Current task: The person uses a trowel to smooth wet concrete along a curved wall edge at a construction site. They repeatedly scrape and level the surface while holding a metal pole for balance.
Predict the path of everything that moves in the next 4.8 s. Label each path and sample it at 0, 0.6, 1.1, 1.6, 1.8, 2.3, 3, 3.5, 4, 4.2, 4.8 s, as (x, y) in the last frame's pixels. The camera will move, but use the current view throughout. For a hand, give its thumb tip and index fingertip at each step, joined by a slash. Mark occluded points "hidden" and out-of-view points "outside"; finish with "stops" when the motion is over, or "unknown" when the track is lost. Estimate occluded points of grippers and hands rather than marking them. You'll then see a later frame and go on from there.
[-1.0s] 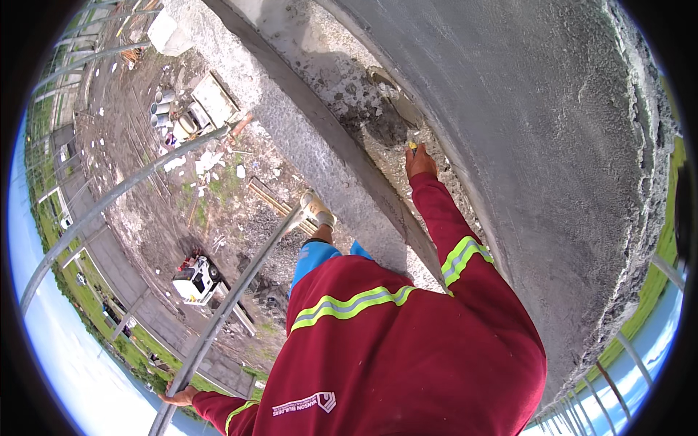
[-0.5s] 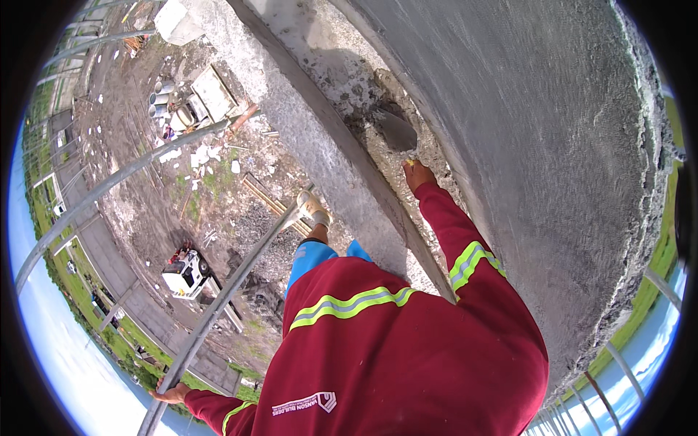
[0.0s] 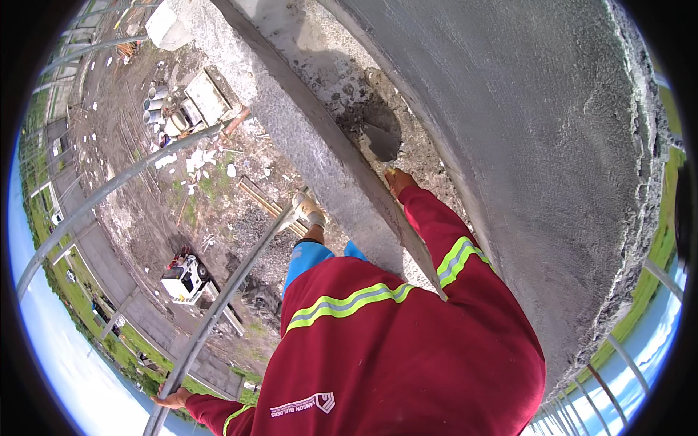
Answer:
metal trowel with yellow handle: (382, 143) (409, 144) (425, 184) (414, 185) (411, 182) (384, 139) (359, 115) (359, 90) (208, 119) (294, 63) (388, 86)
right hand: (385, 171)/(393, 176) (417, 163)/(413, 178) (429, 212)/(428, 222) (422, 209)/(419, 225) (418, 205)/(417, 219) (388, 161)/(393, 168) (367, 139)/(377, 139) (381, 128)/(380, 137) (256, 143)/(262, 124) (329, 118)/(340, 106) (386, 122)/(396, 123)

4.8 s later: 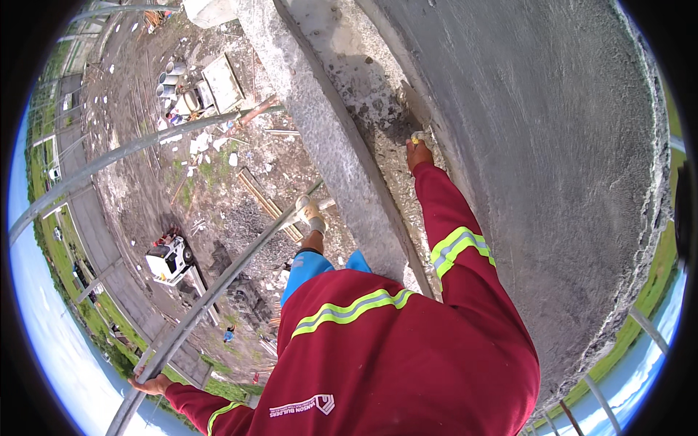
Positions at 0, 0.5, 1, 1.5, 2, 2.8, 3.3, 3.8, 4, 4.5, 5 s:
metal trowel with yellow handle: (416, 108) (418, 146) (390, 153) (385, 143) (402, 145) (396, 140) (386, 126) (370, 111) (374, 111) (279, 51) (399, 79)
right hand: (407, 143)/(416, 145) (420, 176)/(416, 186) (400, 180)/(405, 186) (391, 167)/(397, 174) (406, 167)/(412, 173) (398, 162)/(405, 166) (386, 153)/(394, 157) (376, 135)/(383, 141) (384, 133)/(387, 145) (309, 123)/(317, 112) (405, 129)/(409, 129)

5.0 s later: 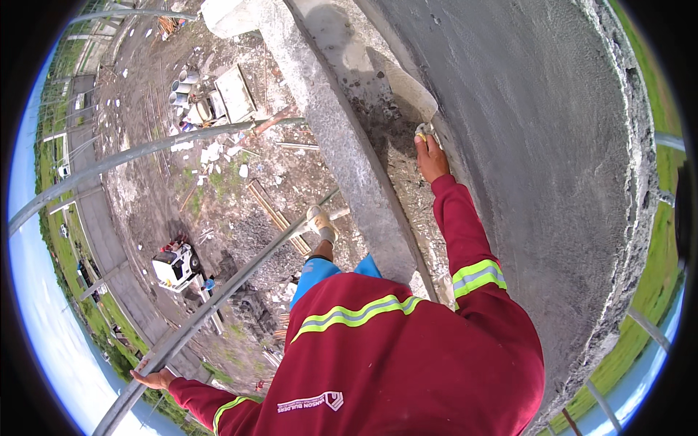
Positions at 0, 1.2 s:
metal trowel with yellow handle: (409, 93) (337, 70)
right hand: (414, 140)/(418, 140) (375, 137)/(376, 143)

